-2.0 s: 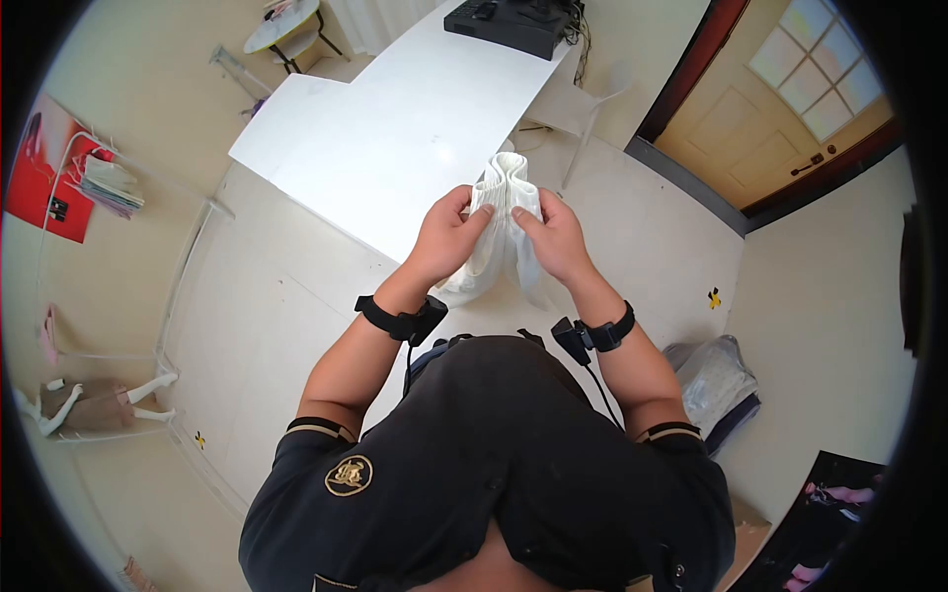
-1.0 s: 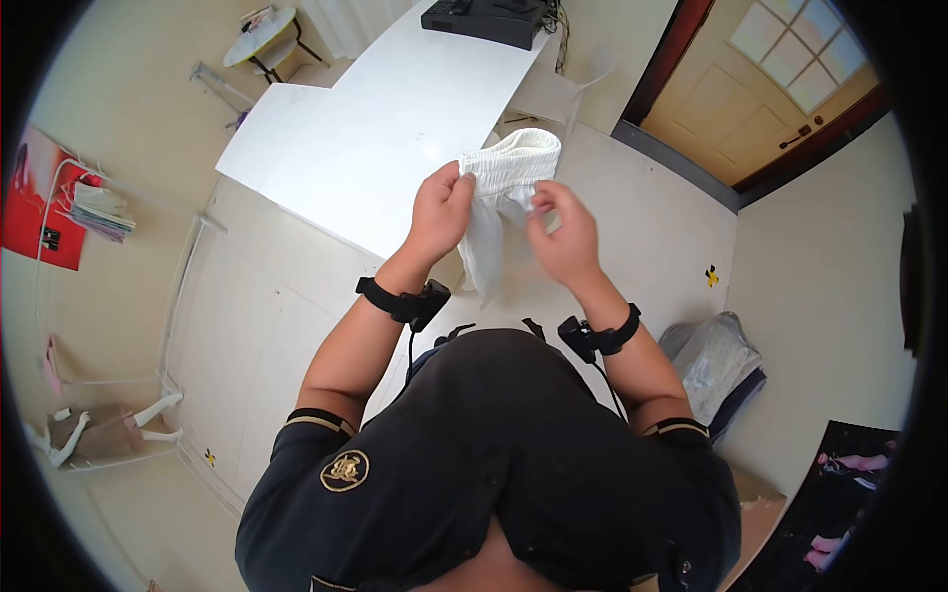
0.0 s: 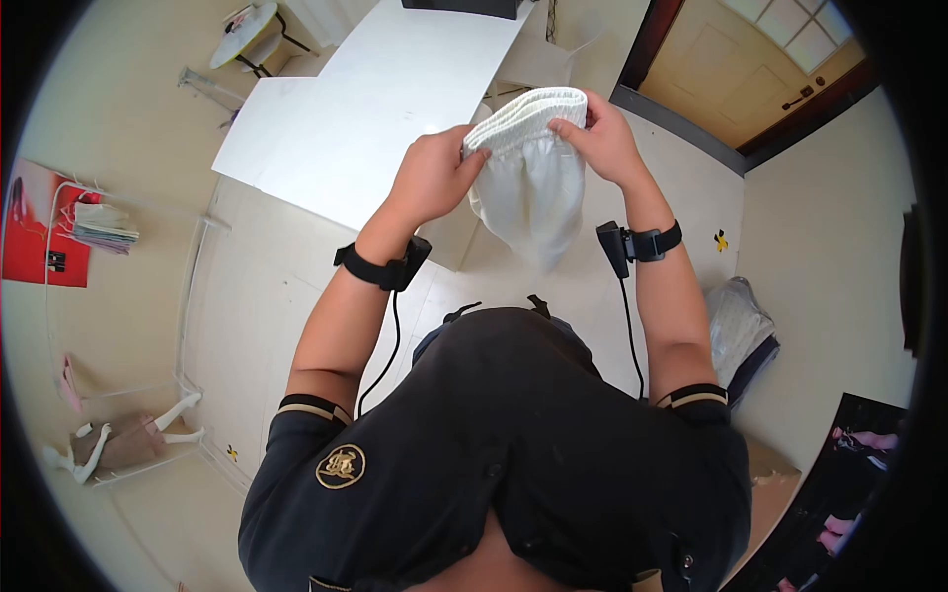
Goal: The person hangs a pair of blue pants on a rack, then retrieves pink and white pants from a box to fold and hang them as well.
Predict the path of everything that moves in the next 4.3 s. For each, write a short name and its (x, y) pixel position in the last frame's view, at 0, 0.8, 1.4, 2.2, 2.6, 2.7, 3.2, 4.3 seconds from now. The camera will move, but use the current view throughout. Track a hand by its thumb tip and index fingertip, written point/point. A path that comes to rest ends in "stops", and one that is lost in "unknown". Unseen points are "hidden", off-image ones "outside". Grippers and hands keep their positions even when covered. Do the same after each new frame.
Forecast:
white pants: (530, 175) (563, 118) (568, 116) (407, 178) (437, 283) (432, 291) (433, 213) (376, 172)
left hand: (488, 152)/(482, 145) (599, 3)/(587, 13) (594, 5)/(597, 12) (257, 184)/(271, 182) (267, 306)/(276, 305) (265, 314)/(274, 314) (250, 235)/(258, 234) (240, 205)/(247, 200)
right hand: (556, 122)/(560, 102) (581, 221)/(567, 229) (576, 233)/(565, 231) (602, 220)/(598, 221) (602, 247)/(598, 251) (595, 252)/(591, 257) (587, 170)/(582, 173) (403, 173)/(405, 177)

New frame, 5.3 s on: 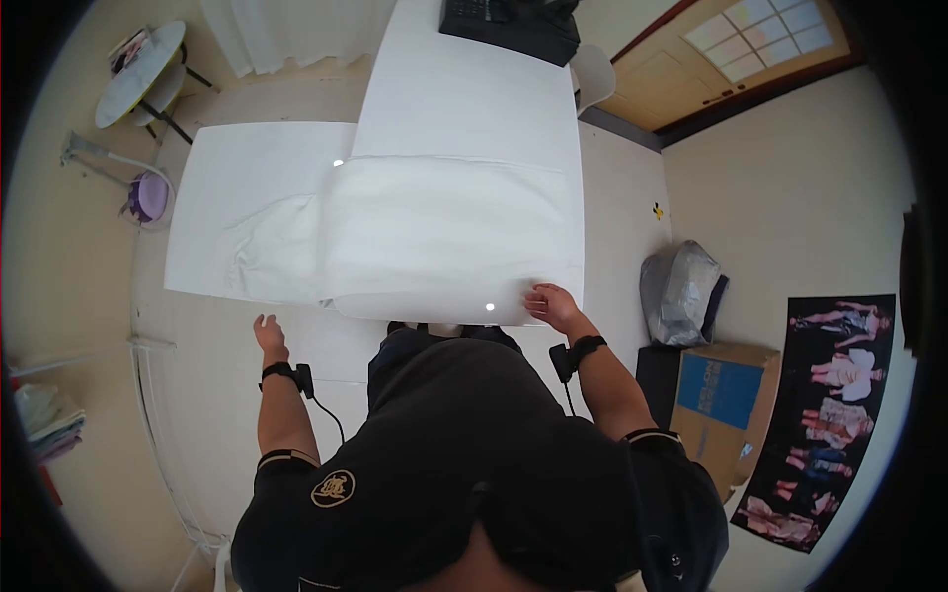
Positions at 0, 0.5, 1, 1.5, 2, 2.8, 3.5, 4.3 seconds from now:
left hand: (272, 314)/(263, 314) (400, 299)/(399, 286) (401, 304)/(388, 285) (403, 303)/(387, 286) (407, 302)/(396, 300) (413, 304)/(401, 293) (412, 303)/(399, 298) (404, 305)/(388, 287)
right hand: (538, 287)/(532, 287) (565, 261)/(569, 261) (570, 225)/(567, 225) (556, 181)/(558, 174) (568, 158)/(570, 155) (549, 216)/(547, 211) (564, 240)/(563, 232) (551, 181)/(557, 170)

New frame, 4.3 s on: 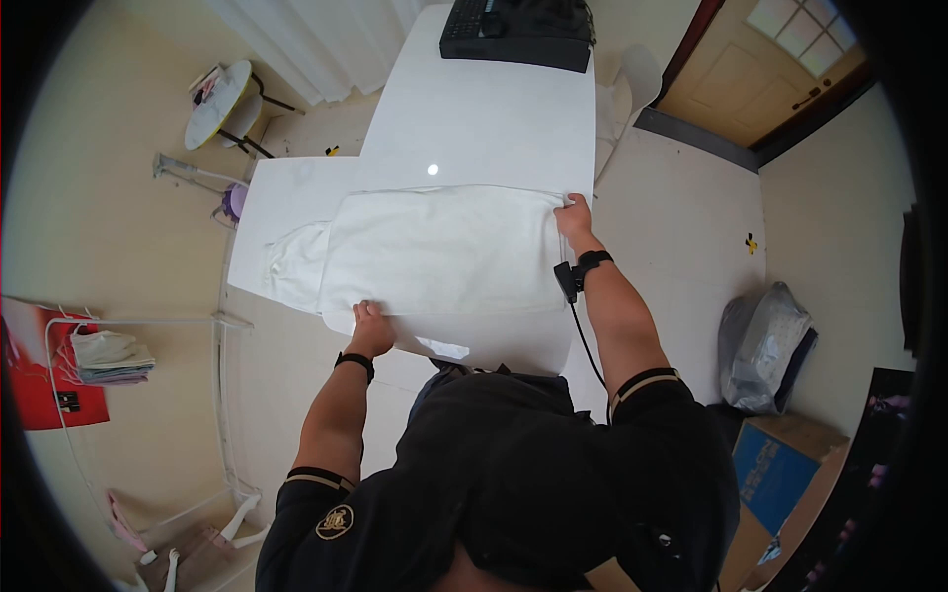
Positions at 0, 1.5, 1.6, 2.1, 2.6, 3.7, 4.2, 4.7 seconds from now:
white pants: (431, 249) (418, 256) (417, 255) (417, 256) (407, 244) stops
left hand: (385, 327)/(375, 309) (383, 335)/(379, 324) (384, 335)/(380, 324) (383, 337)/(372, 313) (380, 336)/(373, 315) (385, 372)/(369, 341) (367, 446)/(363, 440) (342, 470)/(343, 469)
right hand: (557, 208)/(569, 195) (481, 195)/(481, 191) (479, 198)/(478, 195) (482, 187)/(482, 180) (468, 222)/(464, 193) (550, 292)/(560, 262) (521, 303)/(527, 270) (343, 293)/(336, 267)

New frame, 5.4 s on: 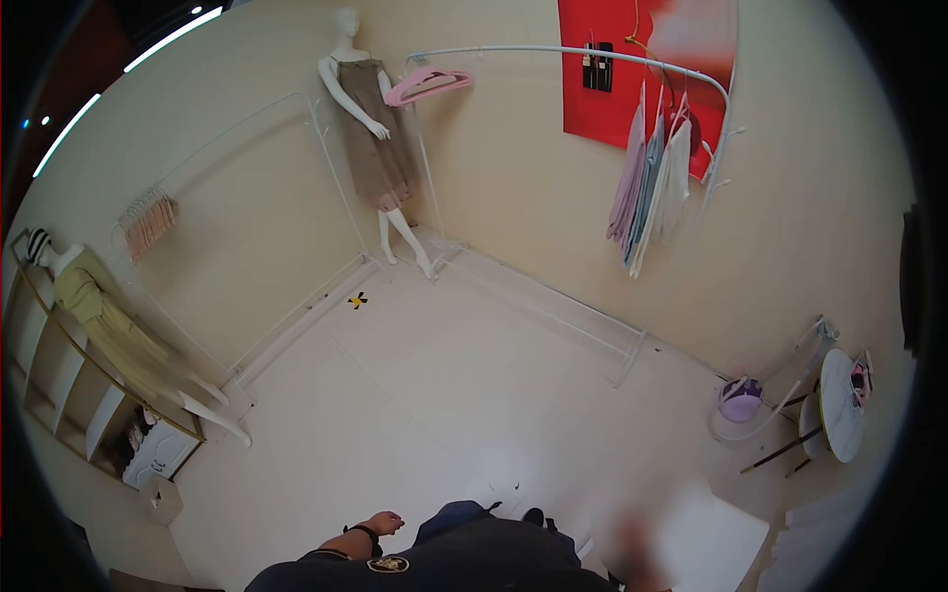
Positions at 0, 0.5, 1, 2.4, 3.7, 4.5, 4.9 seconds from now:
pink hanger: hidden (428, 85) (428, 85) (428, 85) (474, 175) (488, 257) (469, 306)
left hand: (404, 525)/(401, 528) (415, 517)/(415, 517) (390, 364)/(388, 366) (399, 104)/(394, 98) (445, 162)/(445, 164) (488, 221)/(497, 216) (499, 264)/(515, 264)
right hand: (621, 523)/(625, 520) (599, 456)/(600, 460) (578, 391)/(580, 399) (470, 86)/(477, 82) (494, 197)/(496, 200) (467, 299)/(466, 309) (425, 345)/(419, 351)

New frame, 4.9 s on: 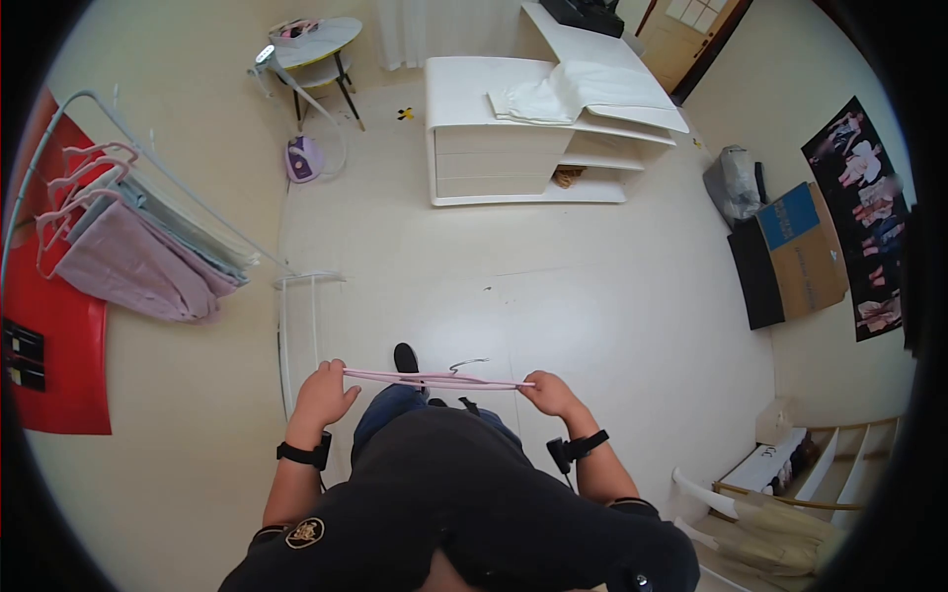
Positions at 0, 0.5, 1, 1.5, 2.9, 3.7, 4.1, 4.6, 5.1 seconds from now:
white pants: (578, 92) (578, 92) (578, 92) (578, 92) (578, 92) (582, 113) (590, 105) (615, 109) (626, 91)
pink hanger: (440, 380) (517, 278) (570, 242) (625, 185) (587, 74) (599, 73) (607, 74) (633, 79) (626, 80)
left hand: (356, 391)/(340, 371) (449, 255)/(441, 239) (526, 207)/(523, 194) (592, 166)/(585, 154) (595, 76)/(587, 67) (600, 80)/(595, 72) (607, 79)/(602, 71) (631, 84)/(627, 75) (624, 83)/(619, 75)
right hand: (519, 385)/(525, 389) (584, 326)/(587, 331) (610, 291)/(611, 298) (653, 215)/(652, 219) (600, 94)/(593, 89) (663, 112)/(663, 117) (676, 107)/(671, 107) (708, 114)/(701, 112) (684, 83)/(681, 82)

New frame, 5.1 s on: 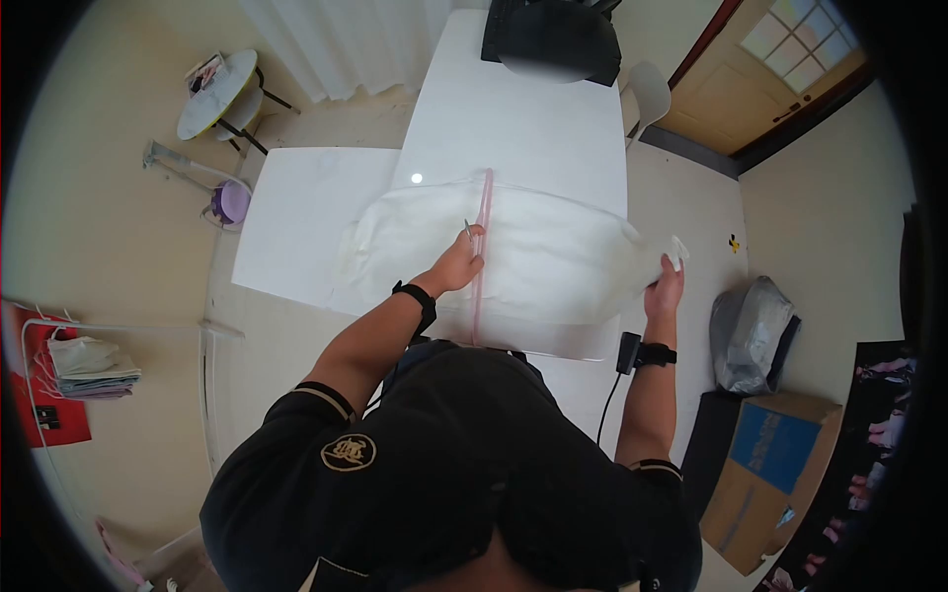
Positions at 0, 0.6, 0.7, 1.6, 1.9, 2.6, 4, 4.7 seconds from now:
white pants: (507, 252) (466, 243) (466, 243) (450, 239) (395, 251) (390, 241) (227, 556) (236, 553)
pink hanger: (481, 252) (478, 253) (476, 254) (511, 254) (515, 256) (483, 249) (219, 548) (204, 545)
left hand: (477, 258)/(479, 231) (467, 245)/(464, 212) (466, 242)/(456, 211) (415, 201)/(418, 185) (304, 240)/(304, 229) (390, 296)/(387, 259) (267, 493)/(255, 482) (241, 564)/(243, 563)
right hand: (661, 257)/(660, 245) (477, 269)/(490, 247) (473, 270)/(488, 245) (507, 251)/(513, 262) (514, 253)/(518, 267) (487, 232)/(487, 244) (219, 551)/(203, 541) (192, 534)/(195, 531)

